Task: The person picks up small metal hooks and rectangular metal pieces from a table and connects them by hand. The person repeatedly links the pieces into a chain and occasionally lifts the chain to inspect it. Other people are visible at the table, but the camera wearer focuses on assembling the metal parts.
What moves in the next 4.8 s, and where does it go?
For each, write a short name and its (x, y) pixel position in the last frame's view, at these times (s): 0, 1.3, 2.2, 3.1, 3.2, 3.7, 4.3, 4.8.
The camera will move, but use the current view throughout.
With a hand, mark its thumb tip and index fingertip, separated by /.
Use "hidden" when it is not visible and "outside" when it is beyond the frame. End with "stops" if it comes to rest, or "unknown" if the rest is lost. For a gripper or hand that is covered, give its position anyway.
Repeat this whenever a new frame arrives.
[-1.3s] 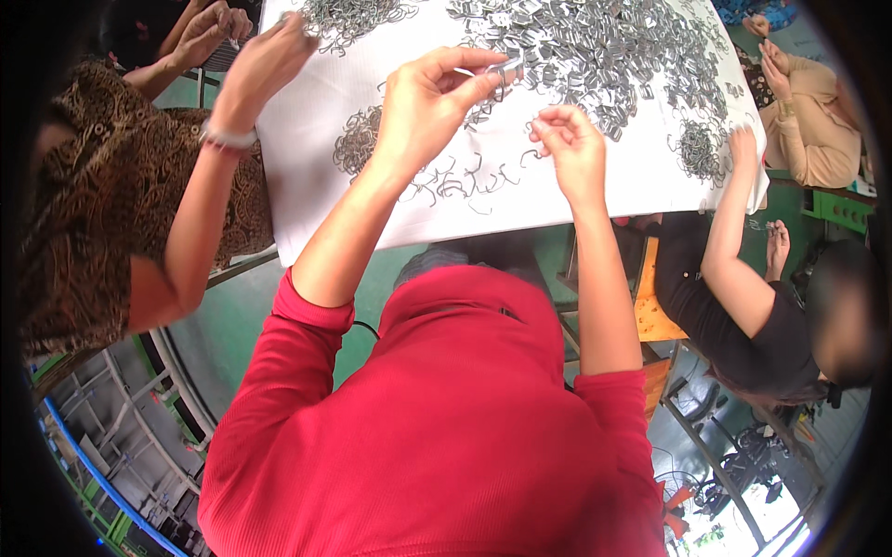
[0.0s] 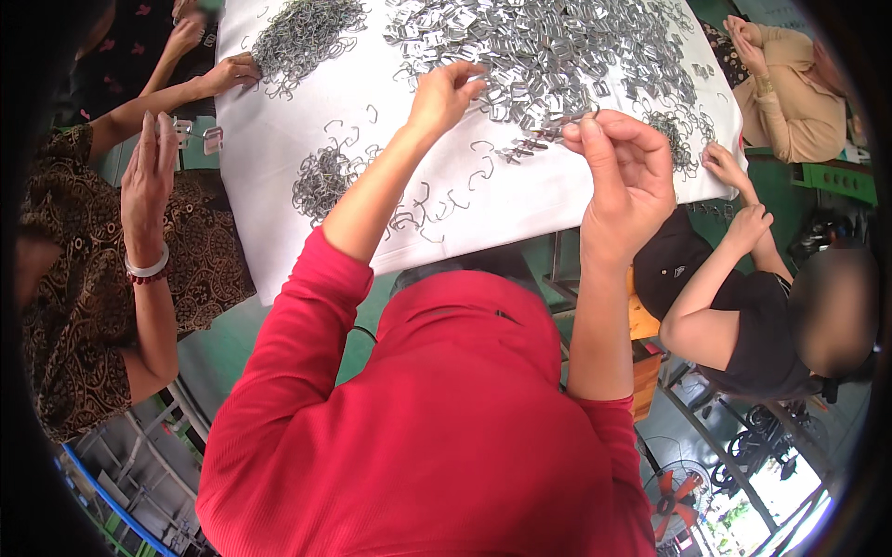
chain of linked metal pieces: (535, 142) (314, 156) (340, 153) (329, 163) (328, 164) (318, 171) (290, 168) (359, 154)
small metal hook: hidden hidden hidden hidden hidden hidden (418, 165) (391, 83)
left hand: (484, 89)/(479, 76) (307, 79)/(303, 64) (309, 76)/(320, 52) (306, 87)/(318, 54) unknown
right hand: (587, 128)/(605, 124) (414, 218)/(415, 210) (454, 200)/(459, 196) (435, 194)/(424, 176) (447, 184)/(437, 167) (445, 175)/(432, 172) (422, 175)/(428, 171) (409, 104)/(413, 71)

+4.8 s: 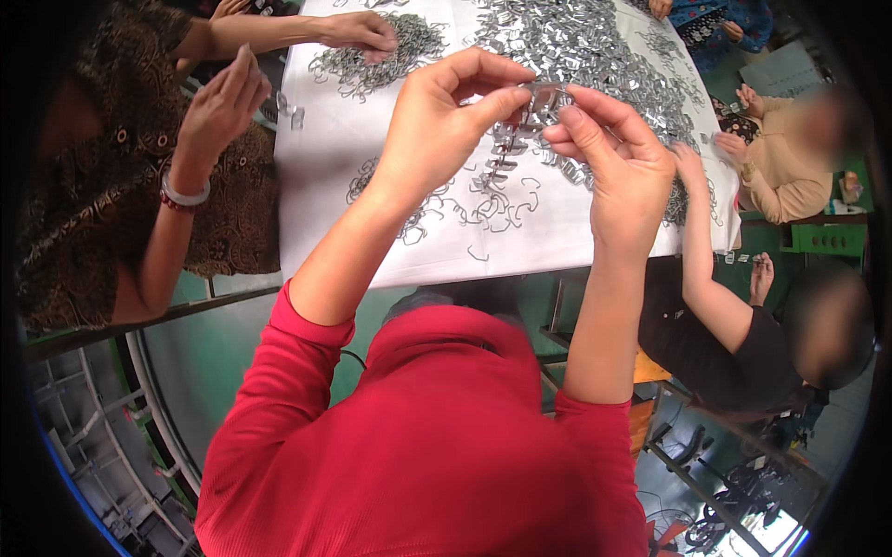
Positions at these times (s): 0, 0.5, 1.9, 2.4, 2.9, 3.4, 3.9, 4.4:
chain of linked metal pieces: (510, 138) (600, 169) (584, 332) (551, 313) (473, 286) (468, 287) (470, 290) (532, 300)
small metal hook: (555, 95) (632, 147) hidden hidden hidden hidden hidden hidden
small metal hook: hidden hidden hidden hidden hidden (444, 172) (469, 186) (546, 299)
left hand: (522, 95)/(526, 81) (607, 145)/(618, 136) (597, 312)/(595, 301) (544, 325)/(558, 307) (502, 314)/(513, 298) (497, 314)/(506, 299) (498, 312)/(510, 297) (522, 309)/(535, 291)
right hand: (568, 112)/(569, 93) (652, 150)/(658, 135) (595, 340)/(603, 336) (550, 318)/(559, 312) (448, 183)/(449, 178) (455, 177)/(455, 175) (471, 188)/(477, 180) (550, 310)/(566, 295)

